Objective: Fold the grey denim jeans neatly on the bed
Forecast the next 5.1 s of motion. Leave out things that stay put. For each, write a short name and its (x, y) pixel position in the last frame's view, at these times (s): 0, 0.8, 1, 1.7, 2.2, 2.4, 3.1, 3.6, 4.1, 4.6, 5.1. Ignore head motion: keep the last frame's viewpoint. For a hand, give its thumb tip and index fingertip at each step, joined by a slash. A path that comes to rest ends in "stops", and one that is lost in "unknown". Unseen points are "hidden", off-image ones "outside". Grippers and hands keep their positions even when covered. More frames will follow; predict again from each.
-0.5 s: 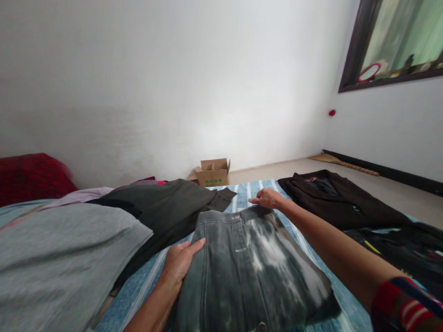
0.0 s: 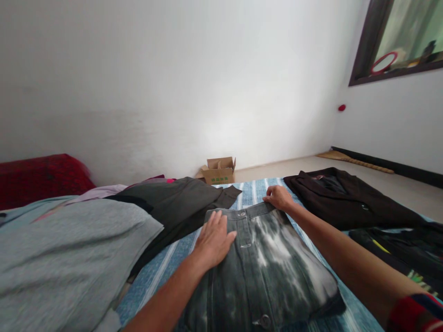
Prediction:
left hand: (232, 232)/(225, 218) (251, 236)/(238, 221) unknown
right hand: (263, 198)/(267, 198) (270, 208)/(272, 195) (272, 209)/(272, 199) (250, 262)/(256, 238) (252, 267)/(257, 243) (252, 269)/(259, 243) (253, 269)/(268, 240) (252, 268)/(267, 240) (252, 267)/(267, 239) (253, 269)/(267, 241) (254, 270)/(268, 242)

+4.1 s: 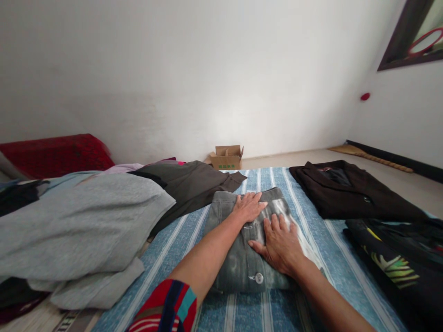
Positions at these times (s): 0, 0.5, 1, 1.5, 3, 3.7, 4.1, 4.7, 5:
left hand: (266, 202)/(261, 194) (248, 217)/(235, 203) unknown
right hand: (249, 239)/(265, 219) (250, 241)/(264, 221) (251, 242)/(265, 222) (252, 242)/(266, 223) (259, 247)/(268, 231) (260, 248)/(269, 229) (260, 248)/(269, 229) (256, 243)/(267, 224) (257, 241)/(268, 224)

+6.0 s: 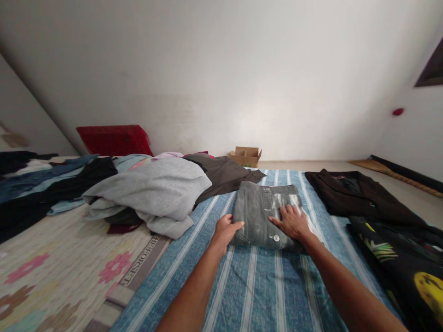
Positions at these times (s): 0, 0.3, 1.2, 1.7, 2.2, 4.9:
left hand: (243, 223)/(239, 216) (244, 223)/(241, 220) (239, 219)/(237, 220) (235, 217)/(233, 217) (234, 218)/(232, 216) (288, 221)/(275, 209)
right hand: (269, 217)/(280, 210) (269, 216)/(280, 209) (268, 215)/(279, 209) (258, 221)/(265, 212) (258, 222)/(266, 213) (289, 235)/(287, 228)

